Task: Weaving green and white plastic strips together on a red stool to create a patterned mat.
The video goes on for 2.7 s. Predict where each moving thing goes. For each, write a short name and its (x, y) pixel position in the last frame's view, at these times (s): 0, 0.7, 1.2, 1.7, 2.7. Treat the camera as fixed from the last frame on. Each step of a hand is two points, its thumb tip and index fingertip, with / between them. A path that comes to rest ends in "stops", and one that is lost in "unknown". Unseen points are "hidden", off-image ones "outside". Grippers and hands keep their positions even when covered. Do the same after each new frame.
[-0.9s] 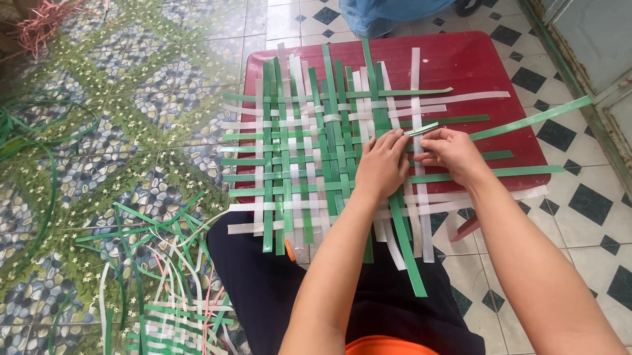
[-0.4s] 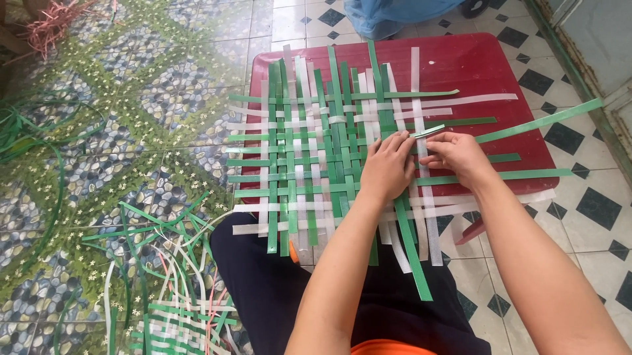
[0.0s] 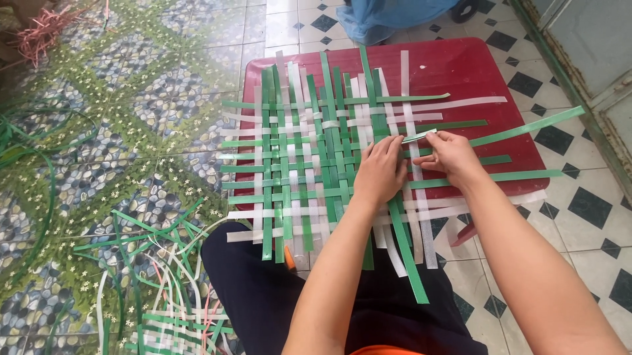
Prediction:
white plastic strip: (415, 160) (415, 160) (415, 160) (419, 165) (429, 156)
green plastic strip: (413, 138) (408, 139) (406, 137) (423, 124) (424, 133)
left hand: (405, 163)/(402, 137) (403, 161)/(384, 121) (404, 162)/(388, 124) (406, 134)/(407, 134) (396, 145)/(403, 147)
right hand: (430, 129)/(425, 134) (436, 124)/(428, 135) (437, 124)/(422, 131) (424, 144)/(424, 129) (431, 137)/(433, 142)

